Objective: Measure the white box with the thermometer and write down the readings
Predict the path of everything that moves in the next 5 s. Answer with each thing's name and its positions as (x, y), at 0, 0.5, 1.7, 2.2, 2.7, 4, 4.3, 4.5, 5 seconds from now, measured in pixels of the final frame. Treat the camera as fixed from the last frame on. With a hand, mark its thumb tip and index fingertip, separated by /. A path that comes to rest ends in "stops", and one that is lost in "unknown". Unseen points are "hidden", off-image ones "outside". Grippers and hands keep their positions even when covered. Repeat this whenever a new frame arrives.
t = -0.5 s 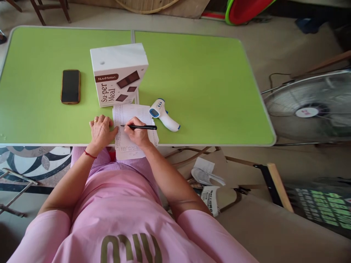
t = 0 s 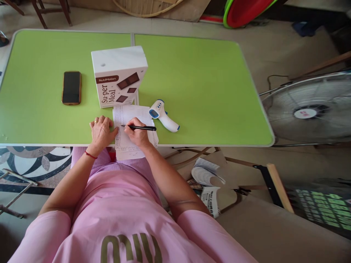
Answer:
white Super Meal box: (118, 77) (118, 77) (118, 77) (118, 77) (118, 77) (118, 77) (117, 78) (116, 79) (113, 86)
black pen: (139, 128) (139, 128) (143, 128) (141, 128) (142, 128) (150, 129) (139, 123) stops
right hand: (124, 126)/(129, 129) (122, 125)/(129, 128) (127, 126)/(132, 128) (126, 127)/(130, 129) (126, 126)/(131, 128) (137, 120)/(135, 119) (148, 121)/(140, 114) (154, 120)/(159, 110) (134, 127)/(128, 124)

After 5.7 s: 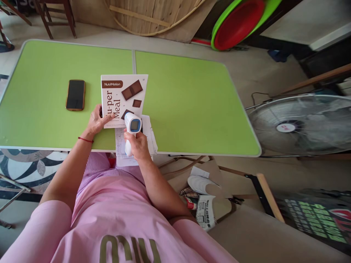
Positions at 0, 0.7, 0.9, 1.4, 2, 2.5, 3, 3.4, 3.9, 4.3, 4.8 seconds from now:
white Super Meal box: (123, 100) (123, 100) (124, 99) (121, 90) stops
white and blue infrared thermometer: (131, 131) (131, 130) (141, 130) (159, 120) (161, 123) stops
black pen: (144, 130) (144, 130) (144, 130) (144, 130) (143, 129) (145, 137) (142, 137) stops
left hand: (114, 114)/(108, 108) (115, 116)/(108, 109) (114, 115)/(108, 108) (113, 112)/(103, 95) (115, 119)/(98, 98) (121, 130)/(100, 104) (120, 130)/(100, 103) stops
right hand: (123, 131)/(123, 135) (124, 135)/(126, 137) (129, 133)/(132, 135) (153, 124)/(157, 116) (138, 128)/(138, 121) (135, 130)/(129, 129) (125, 135)/(127, 136) stops

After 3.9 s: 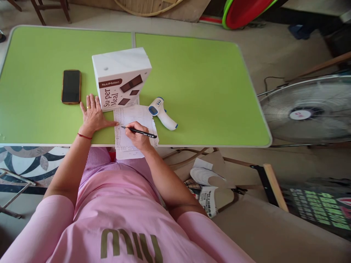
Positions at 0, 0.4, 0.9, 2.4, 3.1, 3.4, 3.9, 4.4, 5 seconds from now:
white Super Meal box: (120, 79) (120, 79) (120, 79) (120, 79) (120, 79) (120, 79) (118, 80) (111, 78) (122, 91)
white and blue infrared thermometer: (162, 115) (162, 115) (162, 115) (162, 115) (162, 115) (162, 115) (162, 115) (166, 109) (130, 124)
left hand: (119, 124)/(98, 95) (120, 124)/(97, 96) (117, 124)/(97, 96) (118, 124)/(97, 95) (118, 124)/(97, 95) (118, 124)/(97, 95) (113, 110)/(97, 85) (106, 102)/(98, 94) (112, 109)/(102, 104)
right hand: (124, 129)/(126, 130) (123, 128)/(126, 130) (124, 127)/(127, 130) (126, 127)/(128, 130) (126, 127)/(128, 130) (127, 126)/(128, 128) (144, 120)/(135, 116) (153, 116)/(153, 114) (123, 126)/(120, 126)

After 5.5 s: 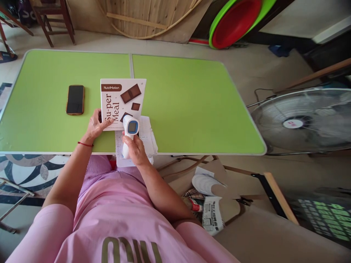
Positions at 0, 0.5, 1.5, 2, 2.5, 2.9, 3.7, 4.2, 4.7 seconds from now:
white Super Meal box: (122, 104) (122, 104) (122, 96) (121, 92) stops
white and blue infrared thermometer: (129, 133) (141, 130) (159, 125) stops
black pen: (137, 137) (137, 137) (137, 137) (141, 139) (147, 140) (143, 141) stops
right hand: (121, 135)/(120, 136) (130, 132)/(132, 134) (143, 128)/(147, 124) (137, 133)/(136, 126) (127, 137)/(130, 138) stops

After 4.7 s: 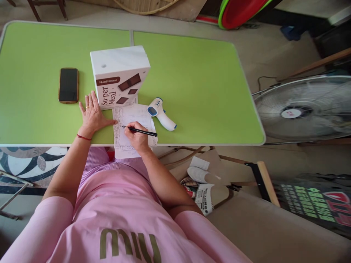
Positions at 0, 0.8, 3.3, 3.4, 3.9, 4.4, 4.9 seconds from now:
white Super Meal box: (118, 77) (118, 77) (116, 89) (120, 92) stops
white and blue infrared thermometer: (161, 115) (161, 115) (141, 127) (134, 127) (128, 126) (128, 125) (140, 120)
left hand: (116, 124)/(96, 92) (116, 124)/(95, 92) (108, 106)/(99, 101) (111, 107)/(100, 101) (112, 107)/(102, 102) (111, 107)/(103, 101) (111, 109)/(104, 104)
right hand: (124, 128)/(126, 130) (127, 128)/(128, 130) (128, 134)/(127, 130) (125, 133)/(125, 131) (121, 129)/(121, 130) (121, 129)/(121, 129) (130, 126)/(133, 127)

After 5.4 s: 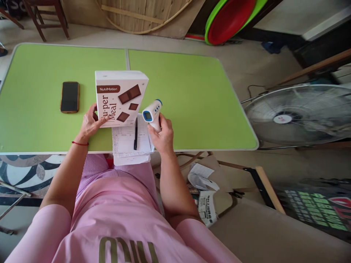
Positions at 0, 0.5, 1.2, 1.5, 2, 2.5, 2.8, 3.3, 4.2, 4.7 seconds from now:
white Super Meal box: (120, 98) (116, 91) stops
black pen: (136, 134) (136, 134) (148, 140) (142, 139) stops
left hand: (109, 117)/(103, 107) (109, 112)/(103, 101) (116, 131)/(94, 104) stops
right hand: (146, 124)/(153, 113) (149, 124)/(150, 119) (132, 132)/(129, 132) (125, 135)/(128, 136) (124, 137)/(126, 140) (123, 137)/(126, 140) (124, 136)/(128, 140) stops

